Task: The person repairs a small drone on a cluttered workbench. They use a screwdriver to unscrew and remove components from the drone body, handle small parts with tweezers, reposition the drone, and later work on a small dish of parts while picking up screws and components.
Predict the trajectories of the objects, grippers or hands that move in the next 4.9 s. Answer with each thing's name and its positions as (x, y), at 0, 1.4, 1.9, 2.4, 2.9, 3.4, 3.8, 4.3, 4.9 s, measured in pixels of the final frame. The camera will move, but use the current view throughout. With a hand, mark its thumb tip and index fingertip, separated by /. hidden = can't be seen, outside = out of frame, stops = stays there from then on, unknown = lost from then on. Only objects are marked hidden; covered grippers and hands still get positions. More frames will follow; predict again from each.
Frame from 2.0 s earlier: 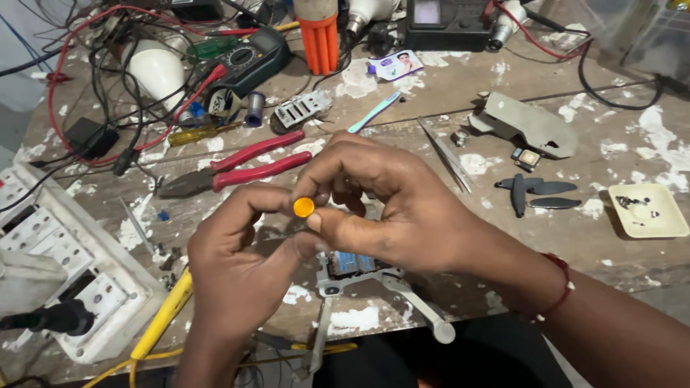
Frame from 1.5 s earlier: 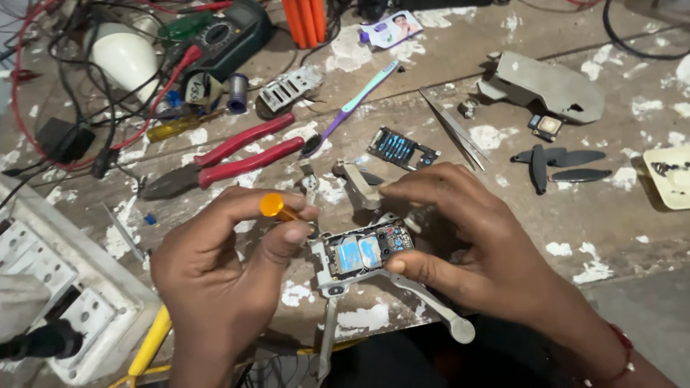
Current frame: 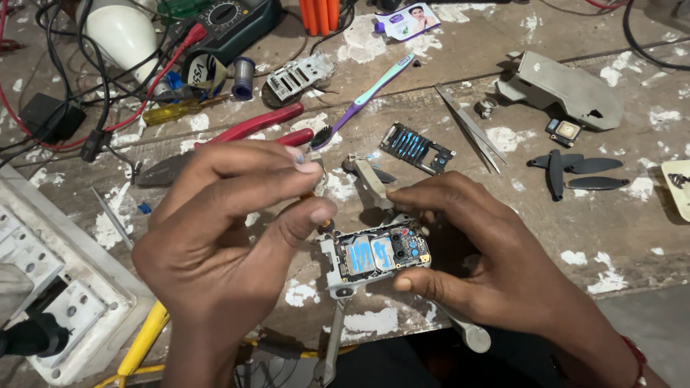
orange precision screwdriver: (317, 219) (301, 195) (305, 185) (302, 191) (327, 191) (275, 194) (316, 192) (349, 177) (343, 161)
grey drone body with exposed circuit board: (375, 253) (369, 247) (373, 244) (366, 241) (378, 236) (359, 242) (373, 242) (385, 234) (375, 230)
left hand: (331, 209)/(311, 186) (330, 196)/(315, 162) (343, 179)/(325, 141) (292, 174)/(291, 154) (315, 188)/(325, 176) (302, 196)/(263, 175) (333, 184)/(316, 174) (361, 174)/(360, 150) (337, 150)/(358, 125)
right hand: (408, 290)/(407, 200) (394, 282)/(393, 184) (395, 279)/(395, 182) (390, 274)/(389, 177) (400, 275)/(396, 176) (384, 278)/(382, 181) (402, 276)/(399, 180) (414, 267)/(410, 171) (399, 265)/(395, 169)

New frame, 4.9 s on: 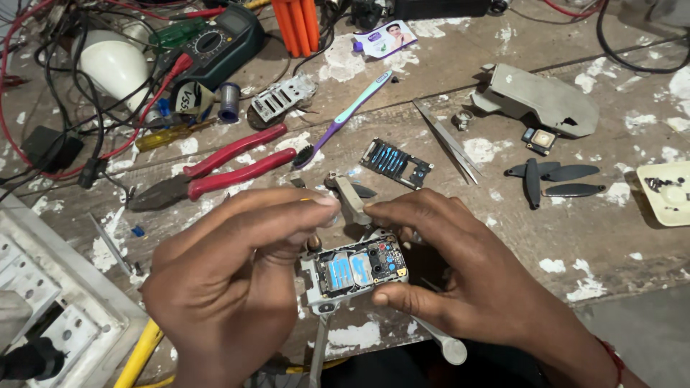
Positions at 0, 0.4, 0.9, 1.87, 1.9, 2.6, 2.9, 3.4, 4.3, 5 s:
orange precision screwdriver: (307, 221) (298, 245) (293, 222) (300, 237) (293, 242) (293, 237) (293, 236) (294, 233) (277, 204) (305, 231)
grey drone body with exposed circuit board: (355, 269) (359, 270) (359, 266) (365, 261) (360, 265) (357, 252) (356, 264) (362, 259) (345, 246) (354, 266)
left hand: (303, 208)/(318, 190) (338, 236)/(316, 214) (273, 202)/(279, 192) (313, 239)/(299, 202) (323, 241)/(300, 203) (292, 230)/(297, 204) (298, 229)/(307, 202) (314, 241)/(306, 224) (269, 189)/(264, 178) (301, 202)/(310, 193)
right hand: (376, 305)/(371, 210) (383, 306)/(377, 210) (388, 303)/(381, 208) (384, 299)/(379, 205) (382, 299)/(378, 205) (378, 285)/(372, 197) (376, 299)/(371, 208) (382, 296)/(375, 206) (362, 280)/(358, 194) (378, 301)/(368, 208)

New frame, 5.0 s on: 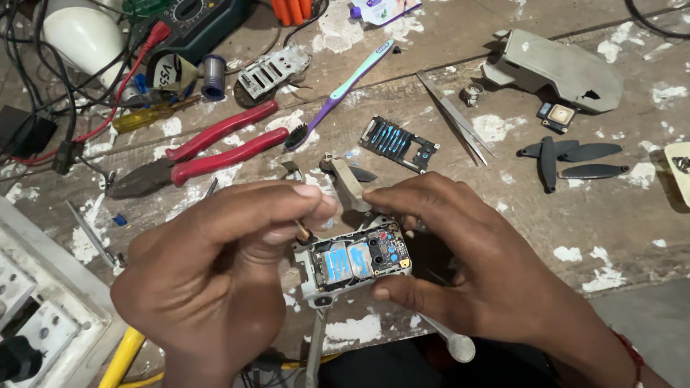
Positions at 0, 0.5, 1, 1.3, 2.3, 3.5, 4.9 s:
orange precision screwdriver: (296, 227) (309, 214) hidden hidden hidden (332, 192) (335, 209)
grey drone body with exposed circuit board: (355, 261) (377, 239) (384, 250) (385, 261) (405, 232) (409, 215) (425, 255)
left hand: (291, 193)/(302, 183) (308, 192)/(280, 171) (315, 193)/(334, 187) (362, 202)/(333, 179) (329, 178)/(314, 158) (338, 193)/(318, 182) (331, 166)/(312, 155)
right hand: (381, 299)/(370, 196) (394, 286)/(383, 184) (390, 287)/(383, 183) (396, 292)/(388, 190) (404, 278)/(396, 174) (409, 268)/(402, 169) (408, 280)/(402, 174)

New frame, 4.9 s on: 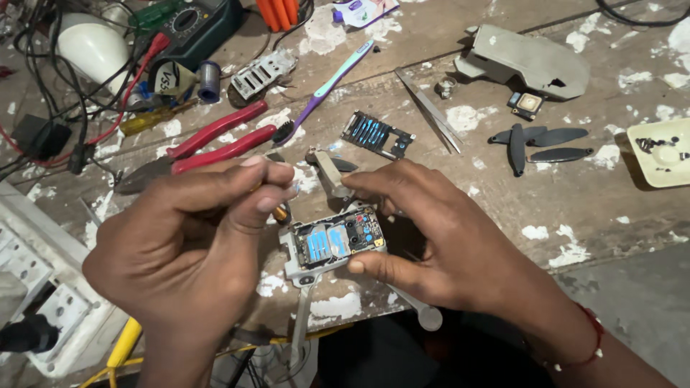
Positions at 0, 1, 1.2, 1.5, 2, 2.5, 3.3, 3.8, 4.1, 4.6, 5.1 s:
orange precision screwdriver: (274, 207) (276, 204) (277, 204) (277, 203) (264, 218) (274, 185) (230, 213) (147, 264) (287, 292) (410, 203) (370, 215)
grey drone body with exposed circuit board: (334, 241) (331, 242) (337, 238) (335, 239) (336, 241) (336, 240) (331, 242) (330, 258) (330, 258) (330, 251) (307, 247)
left hand: (269, 172)/(252, 163) (293, 192)/(283, 179) (292, 178)/(296, 173) (267, 170)/(259, 162) (267, 180)/(239, 182) (279, 186)/(279, 191) (195, 207)/(193, 189) (59, 259)/(42, 219) (287, 304)/(238, 255) (320, 324)/(256, 274) (271, 303)/(225, 258)
right hand: (353, 269)/(350, 176) (350, 274)/(346, 180) (360, 270)/(354, 178) (355, 269)/(351, 178) (357, 272)/(353, 181) (356, 269)/(350, 180) (358, 268)/(354, 181) (421, 224)/(453, 77) (332, 341)/(318, 284) (396, 203)/(383, 210) (347, 222)/(348, 230)

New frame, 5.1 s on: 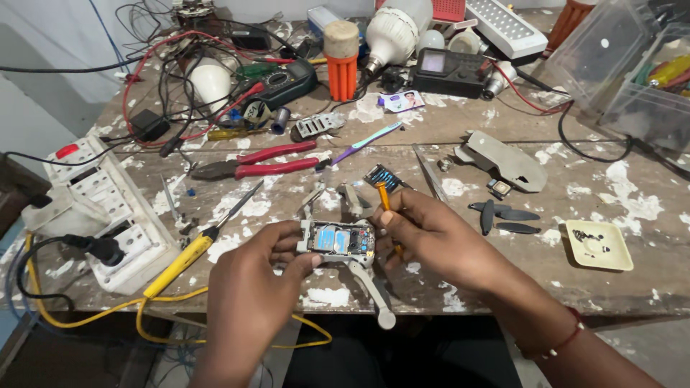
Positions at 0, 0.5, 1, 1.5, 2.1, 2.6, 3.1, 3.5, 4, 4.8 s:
orange precision screwdriver: (390, 219) (377, 237) (365, 221) (352, 177) (349, 197) (336, 203) (316, 198) hidden hidden hidden
grey drone body with exposed circuit board: (339, 240) (321, 243) (313, 241) (299, 242) (313, 248) (310, 248) (311, 250) (302, 236) (309, 250) (305, 246)
left hand: (317, 258)/(294, 226) (291, 247)/(291, 216) (283, 235)/(294, 206) (277, 217)/(286, 205) (296, 214)/(292, 219) (298, 213)/(292, 219) (300, 213)/(301, 220) (296, 202)/(289, 208) (291, 217)/(291, 220) (301, 218)/(310, 207)
right hand: (377, 217)/(374, 227) (367, 237)/(361, 245) (363, 238)/(366, 246) (353, 182)/(356, 170) (351, 207)/(356, 189) (340, 212)/(343, 193) (324, 209)/(312, 197) (310, 185)/(314, 176) (305, 213)/(317, 195) (326, 214)/(324, 208)

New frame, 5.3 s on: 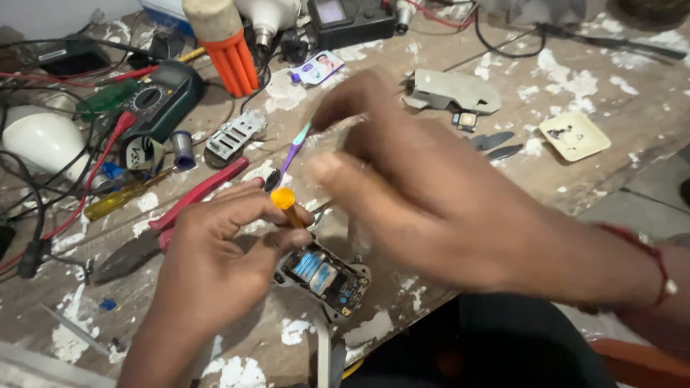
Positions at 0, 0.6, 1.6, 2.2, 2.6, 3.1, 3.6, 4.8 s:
orange precision screwdriver: (293, 216) (272, 193) (271, 198) (277, 185) (293, 183) (289, 183) (297, 189) (291, 193)
grey drone body with exposed circuit board: (323, 278) (326, 261) (326, 254) stops
left hand: (294, 235)/(303, 220) (288, 210)/(302, 205) (286, 215)/(298, 208) (292, 204)/(289, 169) (302, 208)/(280, 137) (296, 170)/(277, 132) (282, 188)/(294, 159) (275, 183)/(288, 170)
right hand: (320, 176)/(322, 132) (365, 202)/(354, 175) (420, 131)/(412, 129) (420, 133)/(411, 132) (421, 134)/(413, 132) (421, 135)/(414, 130) (393, 171)/(388, 154) (390, 171)/(387, 153)

